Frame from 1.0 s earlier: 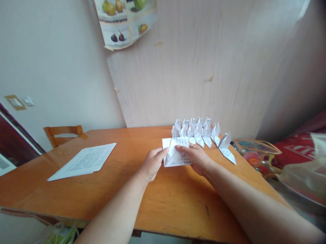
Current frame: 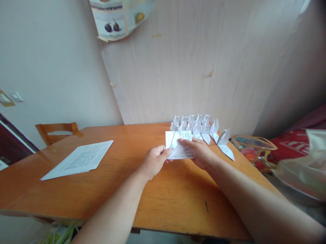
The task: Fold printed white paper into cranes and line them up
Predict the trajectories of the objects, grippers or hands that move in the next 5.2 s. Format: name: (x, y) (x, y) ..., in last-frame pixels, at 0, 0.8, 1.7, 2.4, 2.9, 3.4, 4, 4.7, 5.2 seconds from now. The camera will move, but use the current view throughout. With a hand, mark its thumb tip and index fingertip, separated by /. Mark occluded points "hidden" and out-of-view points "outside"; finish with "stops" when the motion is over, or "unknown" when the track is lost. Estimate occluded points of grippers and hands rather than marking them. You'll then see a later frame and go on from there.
folded printed white paper: (179, 145) (176, 147) (179, 145) (173, 148) (171, 147) (175, 150) (179, 146) stops
left hand: (173, 149)/(172, 157) (172, 149)/(173, 151) (172, 150)/(172, 157) (171, 147)/(173, 149) (168, 146)/(170, 149) unknown

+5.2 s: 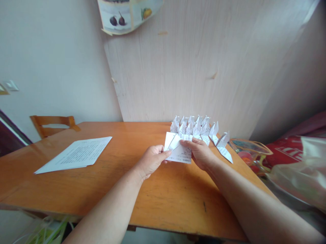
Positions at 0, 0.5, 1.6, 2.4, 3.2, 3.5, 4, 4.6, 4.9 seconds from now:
folded printed white paper: (178, 148) (176, 150) (177, 148) (174, 156) (172, 153) (170, 157) (167, 166) (166, 168) (163, 167)
left hand: (175, 151)/(173, 154) (174, 149)/(176, 152) (170, 147)/(165, 137) (168, 154)/(171, 153) (164, 159)/(169, 157) (158, 161)/(167, 160) (155, 170)/(162, 167) (154, 171)/(160, 171) (154, 172)/(160, 167)
right hand: (182, 142)/(181, 143) (179, 143)/(178, 145) (185, 143)/(185, 135) (182, 139)/(179, 144) (180, 150)/(179, 152) (185, 157)/(176, 153) (181, 173)/(171, 169) (171, 181)/(167, 176) (170, 177)/(166, 177)

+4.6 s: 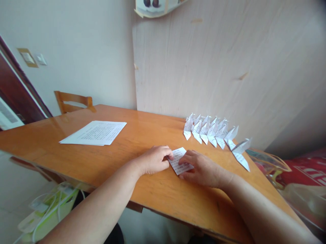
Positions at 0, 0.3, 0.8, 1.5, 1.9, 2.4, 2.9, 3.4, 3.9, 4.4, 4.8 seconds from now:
folded printed white paper: (179, 161) (177, 160) (178, 157) (176, 156) (178, 157) (183, 157) (182, 156) (180, 153) (178, 140) (184, 144) (183, 143)
left hand: (167, 162)/(173, 163) (167, 163)/(174, 159) (168, 160)/(174, 156) (166, 157)/(172, 157) (163, 155)/(171, 153) (173, 162)/(175, 161) (174, 157)/(170, 161) (171, 152)/(170, 156) (168, 143)/(171, 142) (174, 144)/(167, 132) (175, 154)/(183, 143)
right hand: (184, 174)/(180, 169) (184, 171)/(180, 170) (181, 168)/(178, 162) (181, 166)/(178, 167) (183, 157)/(183, 161) (190, 146)/(187, 152) (191, 147)/(189, 152) (192, 148)/(188, 151) (189, 150)/(184, 144) (191, 146)/(193, 147) (188, 147)/(189, 146)

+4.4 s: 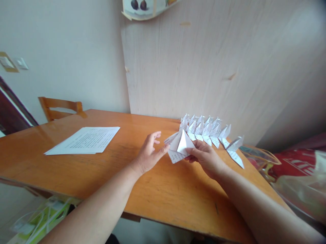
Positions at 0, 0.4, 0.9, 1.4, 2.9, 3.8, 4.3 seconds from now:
folded printed white paper: (179, 146) (178, 146) (174, 143) (169, 149) (172, 158) stops
left hand: (169, 148)/(162, 136) (171, 158)/(179, 146) (167, 148)/(172, 145) (164, 146)/(163, 140) (165, 168)/(166, 170) (167, 161)/(160, 168) (166, 162)/(159, 167)
right hand: (187, 149)/(188, 149) (184, 150)/(184, 148) (191, 142)/(187, 149) (183, 163)/(175, 149) (181, 167)/(175, 170) (187, 167)/(182, 168) (191, 165)/(185, 167)

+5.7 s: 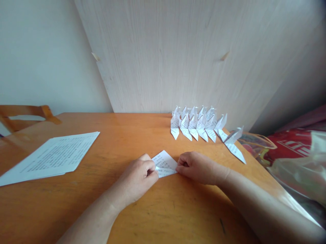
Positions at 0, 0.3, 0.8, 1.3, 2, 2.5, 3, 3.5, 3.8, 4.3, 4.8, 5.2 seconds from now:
left hand: (155, 172)/(150, 179) (155, 173)/(150, 179) (155, 172)/(150, 179) (155, 171)/(151, 178) (152, 174)/(154, 169) (153, 174)/(160, 173) (154, 176)/(172, 174) (159, 178)/(175, 176) stops
right hand: (181, 170)/(182, 172) (182, 170)/(182, 172) (182, 169)/(184, 173) (182, 169)/(184, 173) (181, 169)/(183, 173) (181, 168)/(186, 173) (182, 168)/(184, 172) (182, 169)/(183, 170) (182, 170)/(184, 168) (187, 169)/(186, 169) (191, 172)/(182, 171) (190, 186)/(179, 176)

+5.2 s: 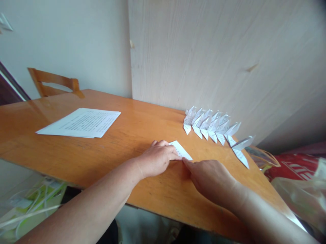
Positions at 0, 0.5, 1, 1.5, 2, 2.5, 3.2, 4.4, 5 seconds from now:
folded printed white paper: (179, 151) (178, 152) (176, 151) (176, 150) (176, 150) (174, 150) (173, 150) (170, 149) (170, 150)
left hand: (172, 158)/(184, 162) (168, 156)/(183, 153) (169, 156)/(183, 153) (168, 156)/(182, 153) (167, 156)/(179, 152) (166, 157)/(177, 151) (164, 157)/(177, 152) (167, 162)/(177, 148) (173, 162)/(173, 146)
right hand: (196, 172)/(187, 164) (189, 168)/(186, 166) (185, 167)/(181, 164) (179, 172)/(175, 169) (175, 172)/(173, 166) (172, 173)/(168, 165) (170, 173)/(164, 162) (169, 162)/(173, 163) (171, 162)/(174, 161)

